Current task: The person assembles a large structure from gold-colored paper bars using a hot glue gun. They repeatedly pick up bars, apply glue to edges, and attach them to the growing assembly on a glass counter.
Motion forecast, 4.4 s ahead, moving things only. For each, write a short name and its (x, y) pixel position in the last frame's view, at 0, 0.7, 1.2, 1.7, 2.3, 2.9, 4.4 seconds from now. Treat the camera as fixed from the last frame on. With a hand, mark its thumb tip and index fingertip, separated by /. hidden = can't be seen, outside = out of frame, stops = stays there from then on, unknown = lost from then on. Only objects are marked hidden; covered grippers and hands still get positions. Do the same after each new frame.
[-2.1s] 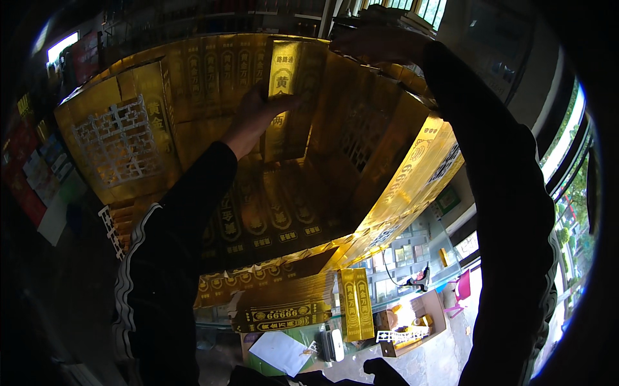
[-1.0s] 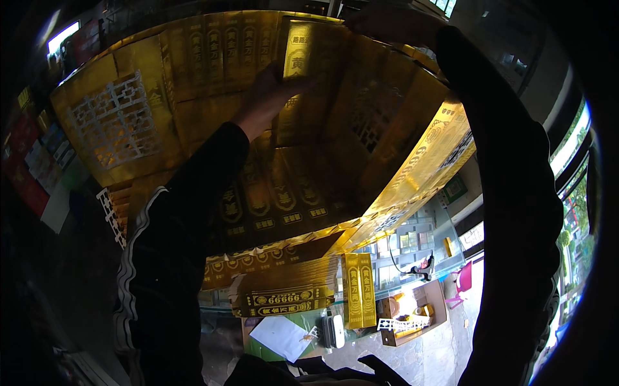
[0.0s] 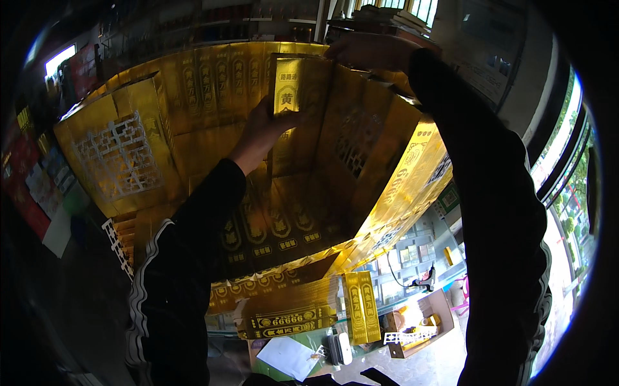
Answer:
left hand: (304, 115)/(295, 101) (299, 119)/(291, 104) (303, 118)/(295, 105) (307, 119)/(295, 109) (304, 126)/(296, 117) (304, 144)/(296, 132) (303, 140)/(294, 130)
right hand: (337, 66)/(330, 62) (314, 53)/(342, 70) (325, 58)/(332, 64) (316, 73)/(324, 61) (297, 95)/(298, 65) (311, 90)/(317, 58) (306, 66)/(310, 44)

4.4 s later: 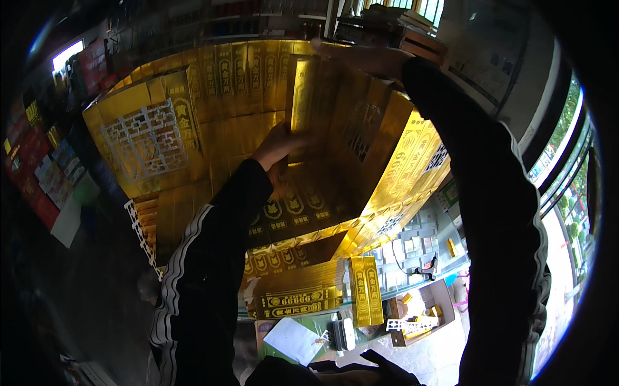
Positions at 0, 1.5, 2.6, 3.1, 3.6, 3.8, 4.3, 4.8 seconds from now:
gold paper double bar: (311, 108) hidden (379, 176) stops
gold paper double bar: (367, 290) (368, 291) (335, 338) (358, 307) (357, 308) (360, 309) (360, 310) (351, 307)
black hot glue gun: (427, 271) (427, 271) (426, 264) (494, 248) (447, 316) (447, 315) (443, 326) (435, 337)
right hand: (319, 65)/(322, 45) (375, 303)/(364, 311) (425, 259)/(419, 271) (490, 253)/(491, 249) (426, 326)/(435, 304) (425, 324)/(437, 305) (423, 335)/(436, 314) (419, 346)/(430, 328)

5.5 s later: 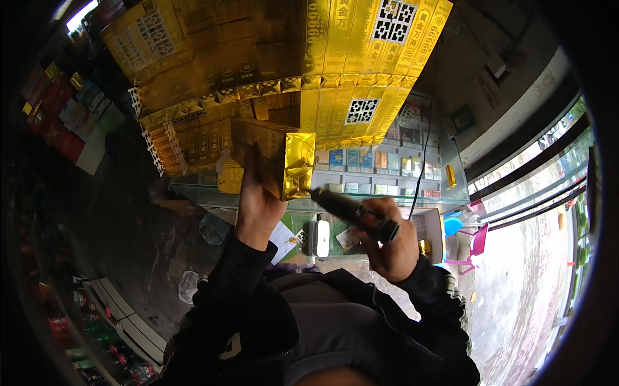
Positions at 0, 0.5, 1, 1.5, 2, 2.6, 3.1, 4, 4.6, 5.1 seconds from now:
gold paper double bar: (272, 157) (275, 161) (273, 167) (260, 157) (278, 169) (285, 180) (287, 184) (284, 174) (277, 161) (276, 164)
black hot glue gun: (355, 212) (352, 234) (367, 229) (374, 223) (375, 194) (386, 144) (392, 138) (379, 178) (364, 209) (364, 186)
left hand: (246, 152)/(269, 135) (246, 155)/(270, 137) (247, 160)/(271, 144) (233, 163)/(264, 150) (265, 192)/(282, 173) (284, 215)/(287, 191) (286, 218)/(289, 193) (277, 203)/(285, 184) (265, 185)/(278, 168) (256, 180)/(278, 161)
right hand: (353, 231)/(367, 203) (355, 250)/(366, 227) (363, 247)/(379, 222) (374, 246)/(383, 217) (372, 220)/(381, 185) (377, 174)/(383, 145) (379, 169)/(392, 135) (367, 202)/(370, 180) (359, 232)/(366, 201) (360, 215)/(365, 184)

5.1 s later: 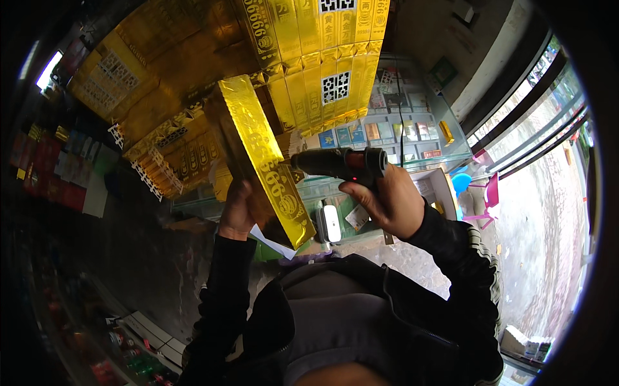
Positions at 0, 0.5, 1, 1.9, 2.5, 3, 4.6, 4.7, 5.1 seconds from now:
gold paper double bar: (257, 162) (250, 153) (240, 147) (173, 163) (150, 148) (143, 23) (158, 42) (157, 43) (149, 43)
black hot glue gun: (339, 163) (341, 191) (342, 215) (428, 140) (423, 141) stops
left hand: (241, 183)/(260, 159) (230, 172)/(253, 147) (219, 167)/(240, 148) (152, 173)/(199, 126) (146, 157)/(175, 153) (72, 91)/(108, 78) (106, 27)/(121, 11) (107, 26)/(122, 10) (120, 25)/(131, 10)
right hand: (346, 194)/(345, 161) (350, 218)/(355, 193) (360, 235)/(366, 213) (435, 132)/(423, 138) (243, 101)/(223, 96) outside (158, 31)/(180, 11) stops

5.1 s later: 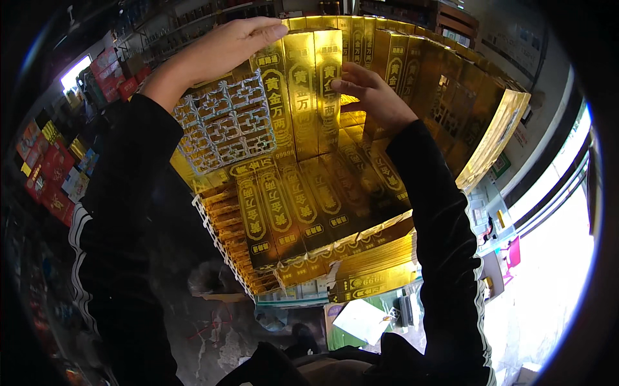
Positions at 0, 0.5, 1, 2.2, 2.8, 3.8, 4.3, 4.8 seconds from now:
left hand: (278, 36)/(278, 23) (290, 55)/(302, 32) (293, 55)/(305, 32) (328, 42)/(332, 29) (338, 47)/(335, 27) (336, 38)/(334, 20) (331, 35)/(328, 22) (322, 1)/(284, 9)
right hand: (333, 81)/(340, 66) (332, 117)/(334, 106) (331, 129)/(331, 127) (401, 101)/(394, 91) (328, 155)/(328, 139) (351, 165)/(349, 130) (454, 210)/(456, 171) (493, 264)/(499, 235)

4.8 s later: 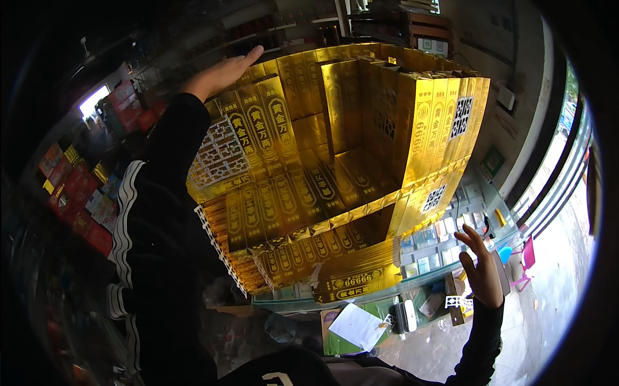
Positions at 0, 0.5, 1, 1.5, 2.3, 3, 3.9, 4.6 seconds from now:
black hot glue gun: (486, 228) (486, 228) (486, 228) (486, 228) (566, 151) outside (269, 52) (267, 59)
left hand: (264, 54)/(250, 59) (272, 92)/(248, 83) (260, 79)/(250, 70) (224, 79)/(215, 57) (189, 136)/(184, 98) (246, 111)/(223, 85) (248, 102)/(232, 89) (248, 104)/(238, 92)
right hand: (462, 257)/(465, 226) (455, 263)/(457, 234) (454, 281)/(458, 260) (481, 253)/(477, 256) (556, 162)/(556, 170) outside (291, 54)/(296, 45) (288, 61)/(296, 54)

